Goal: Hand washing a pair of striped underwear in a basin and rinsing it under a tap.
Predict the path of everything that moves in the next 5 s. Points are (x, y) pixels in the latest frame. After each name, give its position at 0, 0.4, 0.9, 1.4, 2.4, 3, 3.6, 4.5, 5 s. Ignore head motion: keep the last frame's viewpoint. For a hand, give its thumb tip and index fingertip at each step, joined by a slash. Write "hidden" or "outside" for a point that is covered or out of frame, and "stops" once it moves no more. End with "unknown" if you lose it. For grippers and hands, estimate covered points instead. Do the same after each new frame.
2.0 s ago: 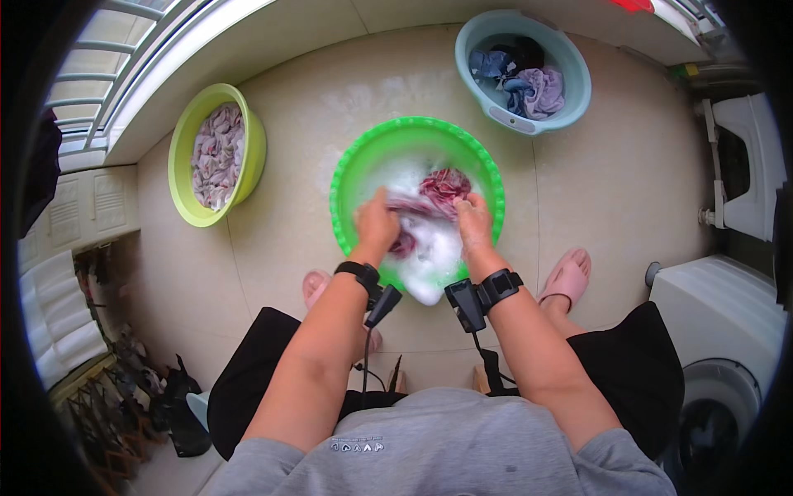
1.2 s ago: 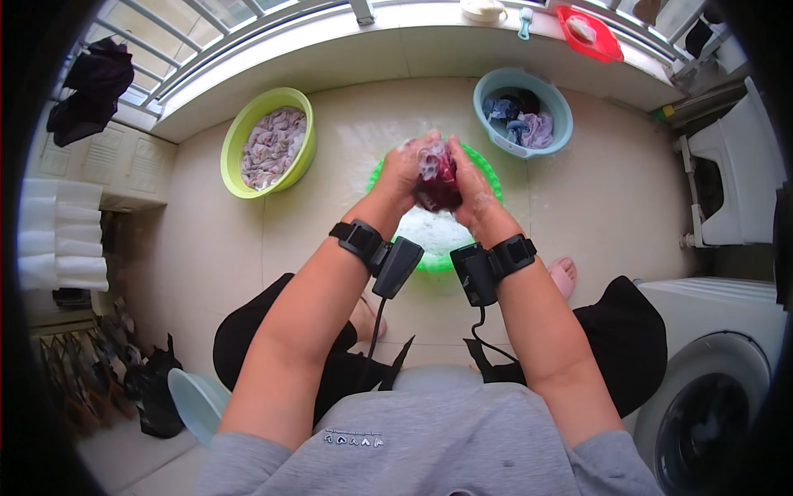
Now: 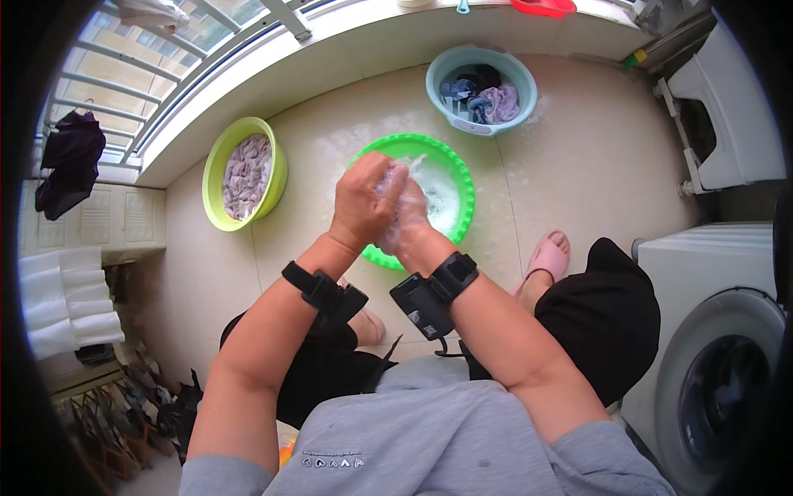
red striped underwear: (389, 198) (373, 196) (375, 185) (383, 179) (369, 172) (345, 195) (351, 172) (314, 181) (346, 204)
left hand: (402, 172)/(394, 166) (380, 156)/(374, 169) (355, 164)/(361, 165) (367, 207)/(370, 185) (318, 176)/(322, 170) (308, 141)/(350, 127) (314, 159)/(330, 137) (235, 129)/(258, 119) (302, 145)/(314, 145)
right hand: (392, 160)/(373, 164) (380, 169)/(364, 175) (393, 154)/(385, 151) (413, 115)/(407, 110) (431, 91)/(425, 91) (400, 140)/(390, 126) (385, 107)/(373, 107) (403, 153)/(386, 152) (397, 181)/(399, 179)

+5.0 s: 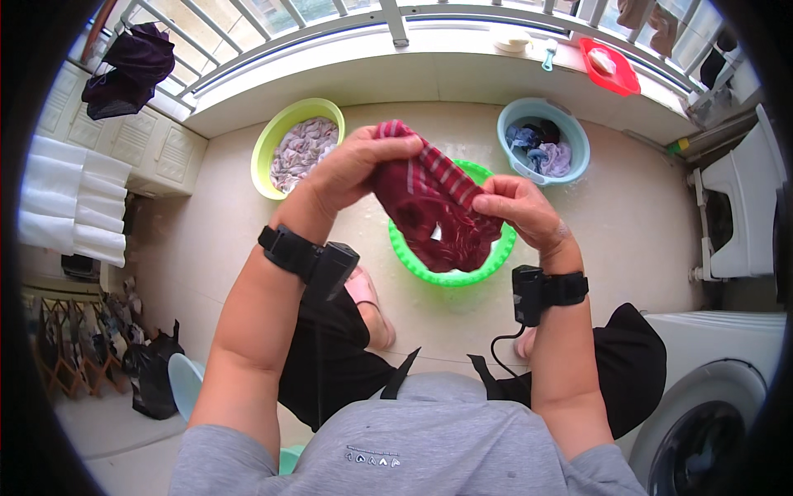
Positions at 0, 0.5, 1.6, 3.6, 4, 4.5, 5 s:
red striped underwear: (434, 202) (438, 184) (447, 193) (438, 236) (463, 253) stops
left hand: (417, 137)/(423, 142) (408, 153)/(409, 155) (398, 125)/(410, 133) (475, 200)/(455, 215) (475, 197)/(455, 209) (485, 204)/(463, 212) (479, 195)/(456, 206)
right hand: (482, 197)/(480, 197) (521, 145)/(513, 143) (522, 147)/(510, 143) (466, 192)/(450, 205) (465, 195)/(442, 203) (472, 194)/(451, 201) (469, 194)/(452, 204)

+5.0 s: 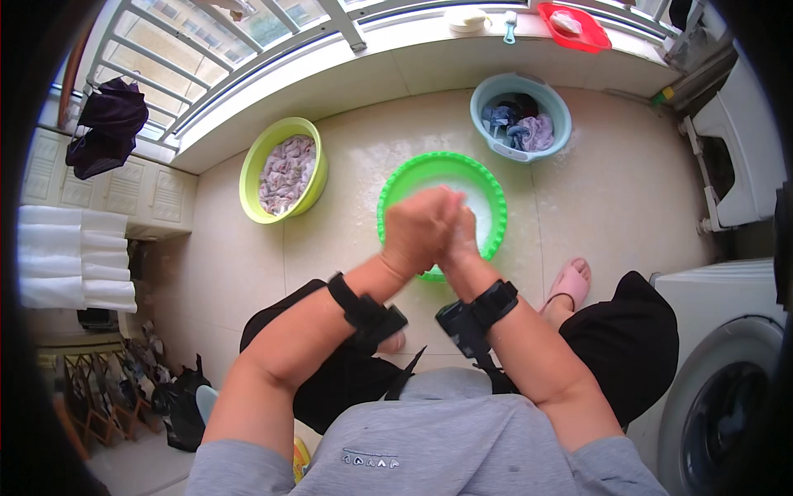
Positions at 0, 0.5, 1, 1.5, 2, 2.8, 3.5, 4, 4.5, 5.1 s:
red striped underwear: (440, 244) (422, 221) (442, 209) (428, 256) (421, 213) (441, 267) (443, 208) (462, 213) (451, 213) (435, 218)
left hand: (448, 186)/(428, 201) (423, 178)/(422, 188) (465, 195)/(448, 189) (451, 191)/(438, 198) (407, 139)/(413, 147) (462, 197)/(446, 208) (415, 221)/(401, 203) (445, 249)/(446, 224) (435, 230)/(439, 214) (413, 209)/(410, 219)
right hand: (442, 186)/(426, 199) (439, 162)/(428, 167) (458, 159)/(444, 168) (427, 187)/(414, 194) (454, 169)/(445, 181) (452, 180)/(440, 192) (509, 162)/(505, 160) (497, 190)/(490, 191) (478, 207)/(475, 215) (451, 197)/(448, 196)

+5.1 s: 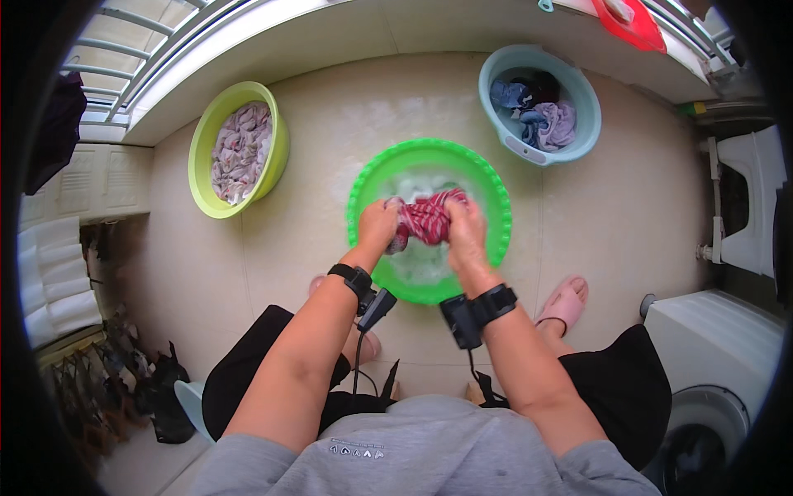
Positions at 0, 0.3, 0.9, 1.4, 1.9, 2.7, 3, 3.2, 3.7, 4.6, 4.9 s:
red striped underwear: (425, 218) (448, 210) (455, 227) (421, 201) (445, 218) (437, 219) (431, 228) (462, 243) (419, 212) (458, 230) (434, 213)
left hand: (398, 203)/(394, 211) (431, 241)/(424, 202) (470, 251)/(472, 249) (404, 225)/(407, 214) (461, 244)/(454, 245) (422, 229)/(411, 213) (414, 230)/(413, 217) (462, 237)/(461, 234) (395, 206)/(386, 207) (469, 228)/(468, 225) (386, 210)/(384, 216)
right hand: (448, 200)/(444, 194) (469, 211)/(480, 208) (468, 198)/(453, 206) (442, 206)/(455, 198) (463, 207)/(442, 212) (456, 228)/(475, 206) (453, 227)/(471, 215) (475, 211)/(458, 213) (459, 194)/(468, 192) (464, 216)/(451, 215) (459, 197)/(467, 194)

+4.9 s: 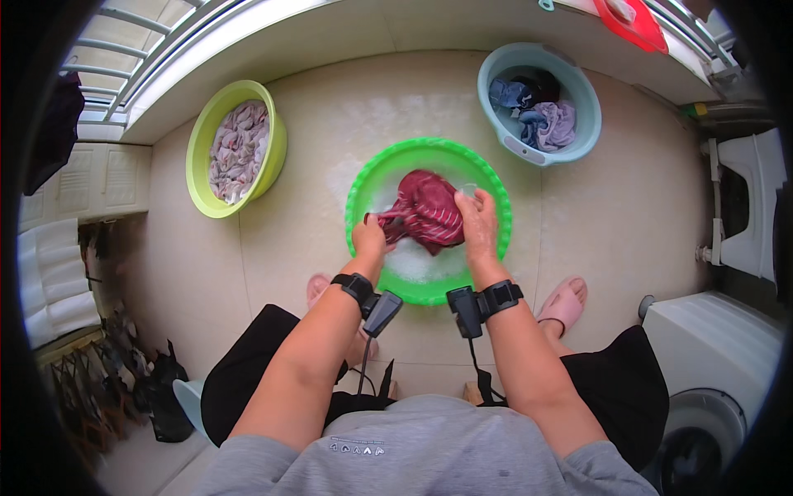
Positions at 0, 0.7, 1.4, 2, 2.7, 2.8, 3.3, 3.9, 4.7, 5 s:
red striped underwear: (425, 212) (458, 239) (431, 206) (456, 234) (385, 199) (387, 201) (439, 265) (421, 209) (296, 181) (289, 181)
left hand: (376, 209)/(374, 215) (452, 242)/(459, 233) (402, 234)/(403, 211) (445, 222)/(447, 227) (382, 150)/(383, 149) (377, 140)/(378, 131) (474, 304)/(472, 232) (436, 198)/(420, 206) (247, 127)/(263, 132) (242, 128)/(254, 131)
right hand: (449, 195)/(459, 191) (475, 202)/(453, 216) (446, 221)/(465, 207) (462, 202)/(450, 204) (418, 175)/(406, 171) (429, 167)/(402, 162) (454, 178)/(421, 180) (430, 181)/(402, 184) (505, 213)/(502, 203) (504, 217)/(503, 206)

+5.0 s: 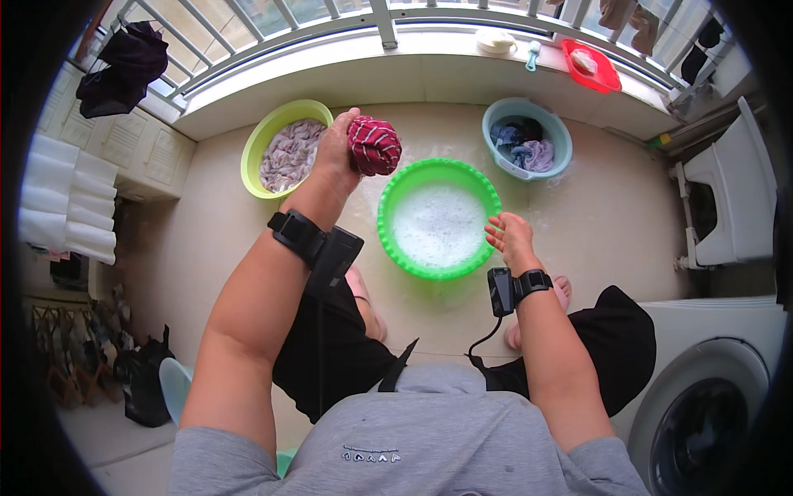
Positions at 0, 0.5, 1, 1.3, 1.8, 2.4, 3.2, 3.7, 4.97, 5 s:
red striped underwear: (373, 145) (372, 147) (432, 161) (457, 170) (452, 169) (443, 165) (466, 170) (447, 172) (436, 154) (434, 154)
left hand: (355, 106)/(360, 111) (355, 106)/(364, 112) (428, 155)/(428, 147) (431, 180)/(430, 162) (435, 165)/(434, 153) (349, 98)/(360, 105) (438, 164)/(442, 162) (383, 107)/(395, 119) (416, 122)/(426, 117) (415, 122)/(425, 116)
right hand: (501, 212)/(500, 209) (493, 210)/(492, 208) (450, 166)/(449, 153) (493, 154)/(482, 145) (489, 148)/(475, 137) (541, 153)/(537, 143) (503, 136)/(479, 122) (531, 141)/(528, 131) (443, 166)/(462, 152) (441, 166)/(461, 148)

